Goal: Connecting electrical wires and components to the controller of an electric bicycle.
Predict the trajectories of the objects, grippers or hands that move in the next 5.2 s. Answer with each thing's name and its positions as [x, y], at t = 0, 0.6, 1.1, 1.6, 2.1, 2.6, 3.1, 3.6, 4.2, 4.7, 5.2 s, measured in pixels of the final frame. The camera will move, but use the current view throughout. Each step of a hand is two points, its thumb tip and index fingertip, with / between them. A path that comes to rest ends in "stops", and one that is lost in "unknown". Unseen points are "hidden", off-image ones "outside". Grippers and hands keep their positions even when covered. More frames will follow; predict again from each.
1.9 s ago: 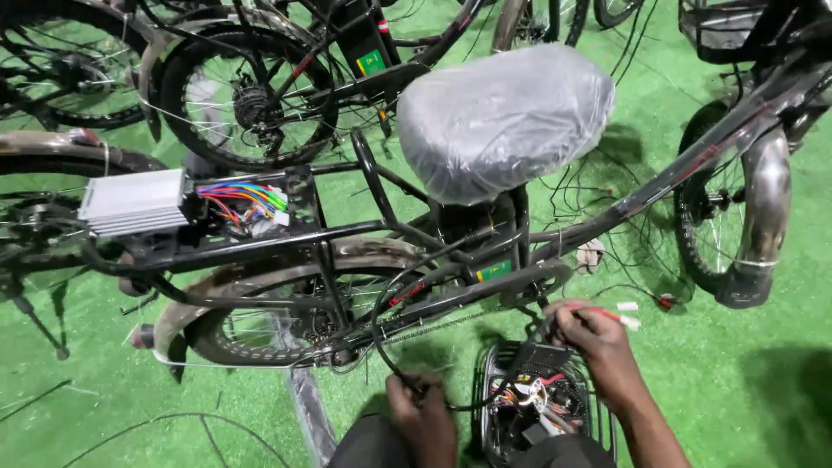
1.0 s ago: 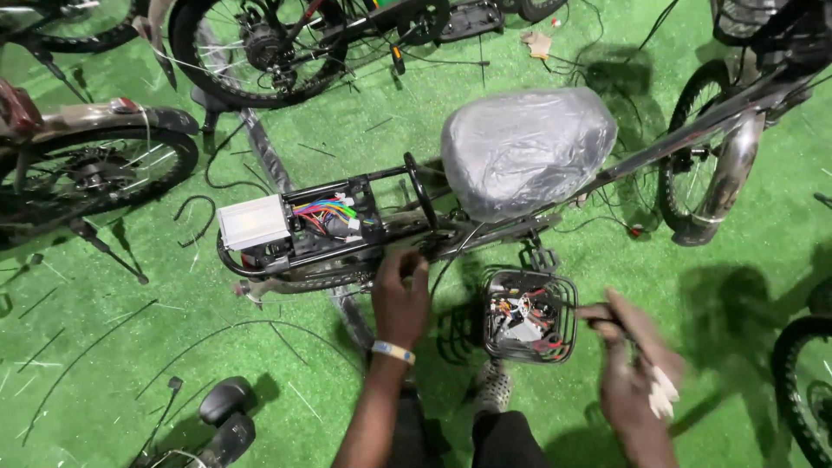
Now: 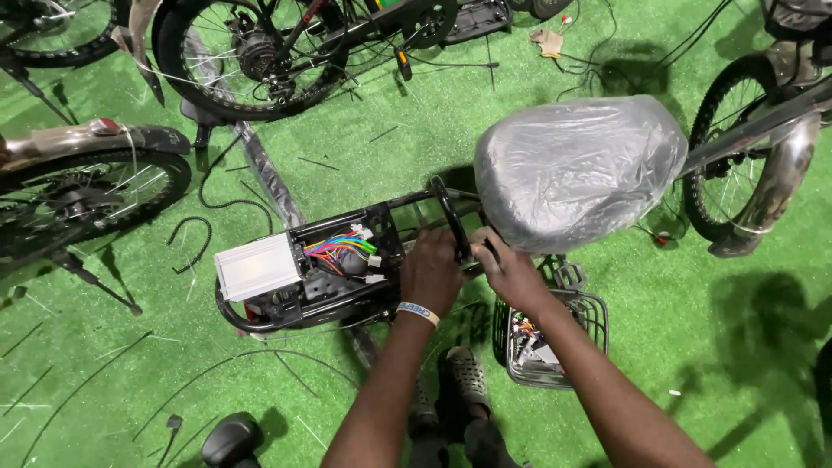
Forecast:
black power cable with red lead and white connectors: [489, 250] [404, 256] [396, 208] [362, 208] [320, 199] [313, 159] [363, 150] [361, 152] [359, 153] [361, 156] [366, 134]
bundle of multicoloured controller wires: [342, 250] [342, 250] [342, 250] [342, 250] [342, 250] [342, 250] [342, 250] [342, 250] [340, 260] [312, 262] [307, 258]
left hand: [447, 260]/[457, 243] [274, 298]/[283, 282] [251, 308]/[252, 290] [281, 331]/[276, 312] [257, 361]/[255, 345] [257, 335]/[261, 321] [400, 288]/[410, 271] [389, 291]/[406, 277] [362, 268]/[360, 253] [363, 245]/[355, 226] [356, 247]/[348, 222]
right hand: [472, 250]/[469, 243] [498, 268]/[521, 281] [511, 276]/[494, 282] [477, 243]/[471, 223] [446, 200]/[449, 209] [450, 202]/[441, 199] [489, 282]/[482, 264] [395, 265]/[401, 260] [424, 223]/[409, 218] [401, 239]/[413, 240] [404, 216]/[425, 208]

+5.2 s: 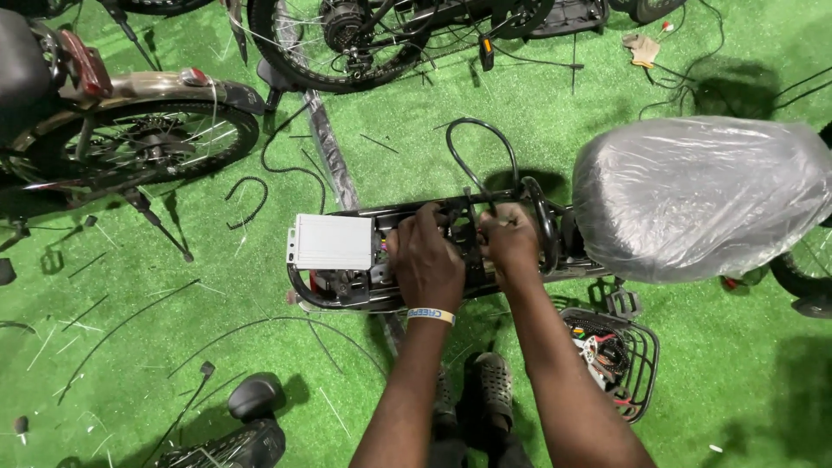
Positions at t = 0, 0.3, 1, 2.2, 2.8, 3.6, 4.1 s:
black power cable with red lead and white connectors: [462, 122] [466, 129] [470, 136] [376, 238] [407, 208] [477, 332] [511, 204]
bundle of multicoloured controller wires: [387, 242] [391, 240] [452, 243] [406, 250] [406, 250] [427, 241] [438, 231]
left hand: [438, 239]/[437, 212] [439, 241]/[444, 216] [437, 250]/[444, 232] [234, 250]/[230, 237] [380, 286]/[400, 284] [408, 240]/[417, 221] [429, 236]/[421, 222]
right hand: [486, 214]/[506, 209] [473, 223]/[470, 214] [483, 235]/[482, 216] [500, 234]/[497, 227] [445, 286]/[455, 237] [564, 325]/[547, 362] [532, 204]/[511, 216]

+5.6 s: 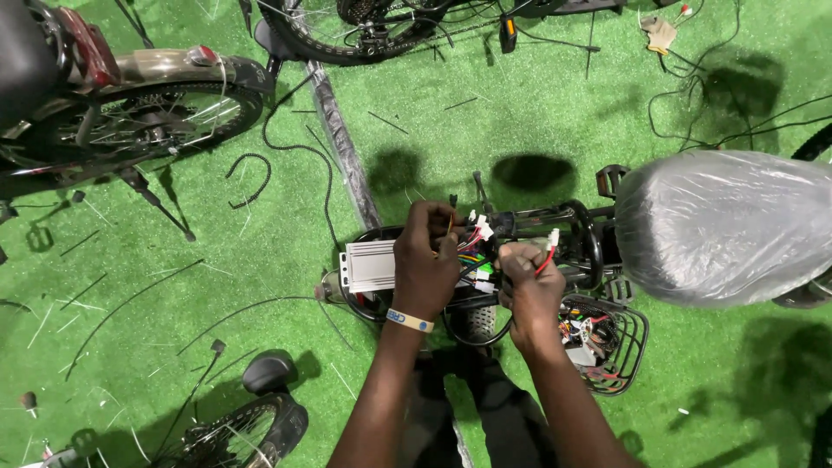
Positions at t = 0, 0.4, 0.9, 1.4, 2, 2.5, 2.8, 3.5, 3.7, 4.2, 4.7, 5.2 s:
black power cable with red lead and white connectors: [474, 343] [482, 343] [485, 330] [484, 325] [469, 333] [468, 328] [467, 328] [475, 332] [476, 334] [478, 336] [473, 340] [470, 329]
bundle of multicoloured controller wires: [471, 250] [478, 243] [480, 239] [481, 241] [470, 244] [474, 238] [476, 233] [479, 249] [479, 251] [479, 248] [467, 241] [475, 239]
left hand: [449, 236]/[449, 216] [466, 237]/[459, 207] [461, 238]/[471, 224] [468, 241]/[471, 221] [455, 225]/[458, 212] [452, 231]/[448, 223] [463, 239]/[458, 233] [459, 236]/[462, 223] [458, 238]/[456, 224] [462, 253]/[455, 220] [456, 245]/[453, 226] [465, 246]/[471, 212]
right hand: [502, 249]/[503, 250] [495, 246]/[491, 247] [478, 243]/[477, 241] [484, 251]/[488, 260] [491, 246]/[498, 248] [477, 250]/[481, 249] [479, 246]/[480, 242] [484, 236]/[491, 224] [489, 245]/[498, 235] [494, 245]/[496, 236] [494, 254]/[494, 247] [490, 242]/[496, 241]

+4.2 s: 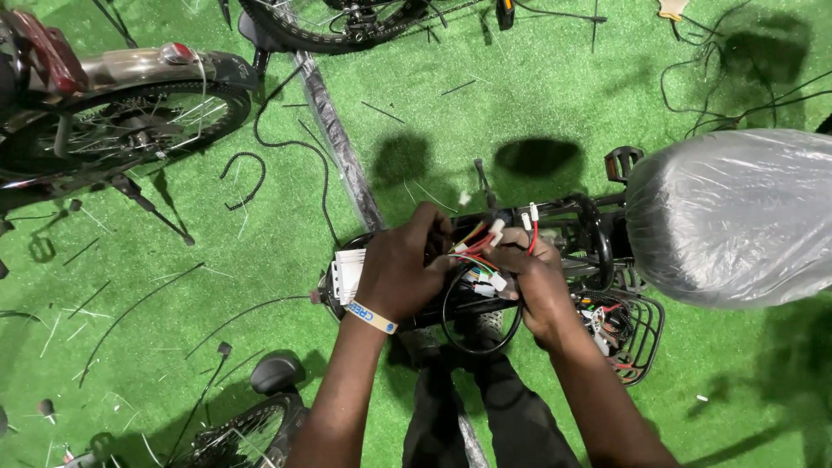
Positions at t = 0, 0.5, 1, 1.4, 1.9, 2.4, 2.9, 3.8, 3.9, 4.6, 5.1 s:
black power cable with red lead and white connectors: [476, 352] [471, 357] [467, 345] [476, 348] [499, 368] [512, 368] [514, 367] [516, 371] [513, 366] stops
bundle of multicoloured controller wires: [474, 255] [461, 248] [469, 246] [486, 246] [490, 253] [494, 257] [491, 264] [494, 262] [496, 261] [487, 257] [488, 260]
silver ribbed controller box: [350, 276] [348, 277] [353, 278] [369, 273] [372, 272] stops
left hand: [454, 263]/[444, 228] [448, 254]/[443, 235] [457, 256]/[461, 219] [481, 246]/[487, 219] [490, 250]/[494, 228] [489, 250]/[499, 251] [501, 256]/[510, 247] [505, 263]/[514, 259] [503, 257]/[515, 248] [490, 278]/[492, 274] [492, 275]/[493, 273]
right hand: [491, 251]/[493, 241] [491, 261]/[491, 254] [486, 248]/[493, 247] [491, 260]/[494, 257] [571, 252]/[559, 253] [544, 256]/[534, 249] [536, 255]/[532, 252] [530, 264]/[524, 272] [527, 260]/[521, 261] [530, 274]/[529, 263] [527, 273]/[526, 266]

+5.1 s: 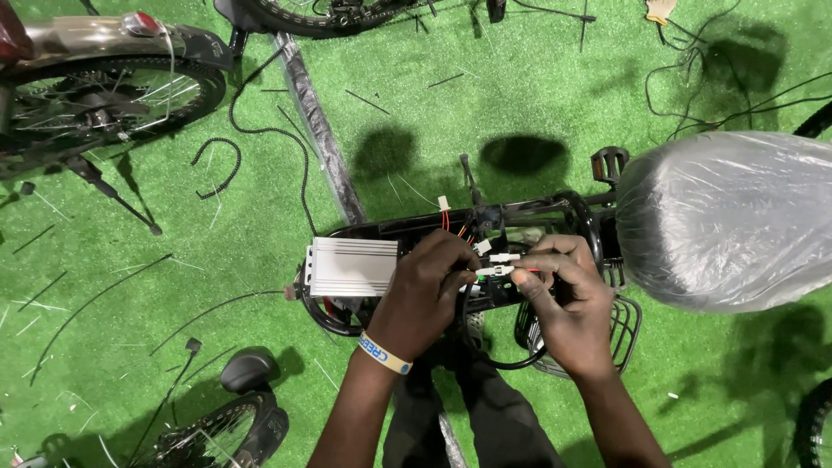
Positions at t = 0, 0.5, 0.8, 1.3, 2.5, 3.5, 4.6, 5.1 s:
black power cable with red lead and white connectors: [501, 365] [495, 366] [498, 367] [498, 366] [494, 363] [450, 319] [446, 370] [452, 364]
bundle of multicoloured controller wires: [473, 256] [471, 254] [473, 255] [473, 253] [463, 261] [433, 249] stops
silver ribbed controller box: [354, 266] [353, 266] [354, 267] [355, 267] [345, 268] [340, 256] stops
left hand: [477, 271]/[478, 269] [477, 272]/[479, 271] [477, 272]/[478, 272] [478, 273]/[479, 272] [455, 249]/[469, 248] [467, 324]/[436, 269] [457, 365]/[438, 352] [475, 310]/[476, 314]
right hand: [514, 271]/[513, 263] [515, 272]/[516, 261] [512, 274]/[514, 263] [511, 275]/[511, 263] [514, 273]/[537, 237] [459, 378]/[422, 317] [570, 331]/[561, 315] [535, 315]/[552, 302]

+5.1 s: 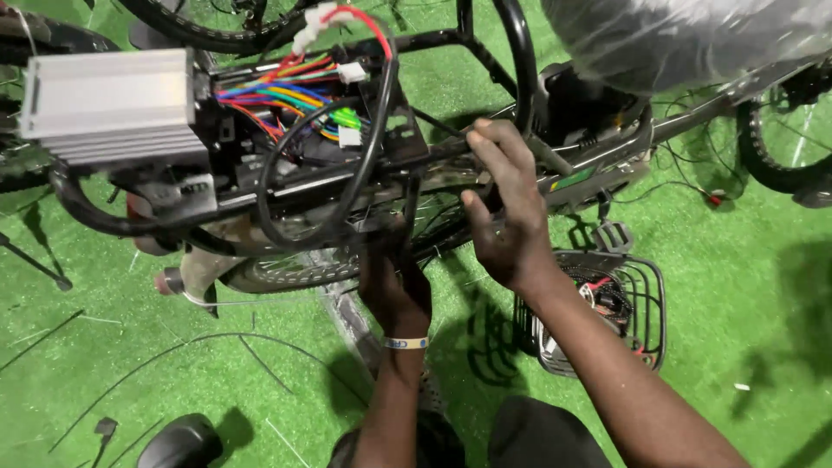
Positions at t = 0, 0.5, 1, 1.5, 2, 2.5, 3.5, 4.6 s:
left hand: [399, 230]/[403, 240] [395, 273]/[391, 256] [426, 290]/[414, 280] [470, 278]/[462, 265] [477, 274]/[467, 252] [476, 273]/[466, 251] [492, 262]/[492, 241] [517, 214]/[492, 214]
right hand: [465, 181]/[472, 132] [432, 238]/[468, 213] [484, 269]/[483, 262] [527, 217]/[522, 211] [540, 202]/[535, 193] [523, 211]/[518, 206] [518, 206]/[515, 199] [538, 208]/[543, 203]

